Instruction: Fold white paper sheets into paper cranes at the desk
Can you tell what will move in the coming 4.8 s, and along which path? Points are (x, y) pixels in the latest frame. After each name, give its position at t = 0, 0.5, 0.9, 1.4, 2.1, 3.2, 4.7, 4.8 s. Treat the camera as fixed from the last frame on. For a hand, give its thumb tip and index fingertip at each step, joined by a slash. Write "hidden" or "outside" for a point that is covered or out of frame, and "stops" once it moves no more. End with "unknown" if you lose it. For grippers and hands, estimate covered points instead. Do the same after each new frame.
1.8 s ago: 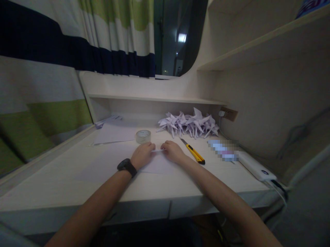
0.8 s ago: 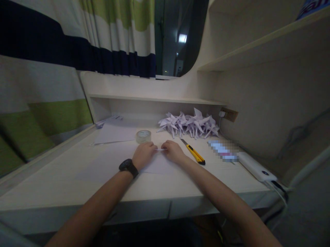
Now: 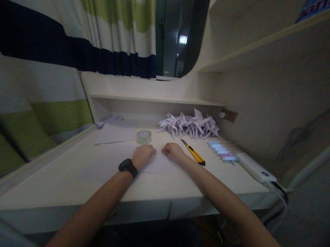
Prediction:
white paper sheet: (159, 154) (160, 153) (160, 153) (160, 153) (159, 153) (156, 140) (160, 152) (161, 151)
left hand: (152, 153)/(152, 156) (154, 153)/(155, 155) (153, 153)/(157, 152) (153, 153)/(155, 154) (153, 153)/(154, 153) (154, 144)/(153, 145) (157, 147)/(157, 147) (157, 146)/(157, 150)
right hand: (166, 152)/(162, 152) (166, 151)/(163, 151) (166, 150)/(164, 151) (166, 150)/(164, 150) (165, 152)/(164, 151) (163, 145)/(163, 137) (165, 149)/(165, 150) (166, 148)/(165, 149)

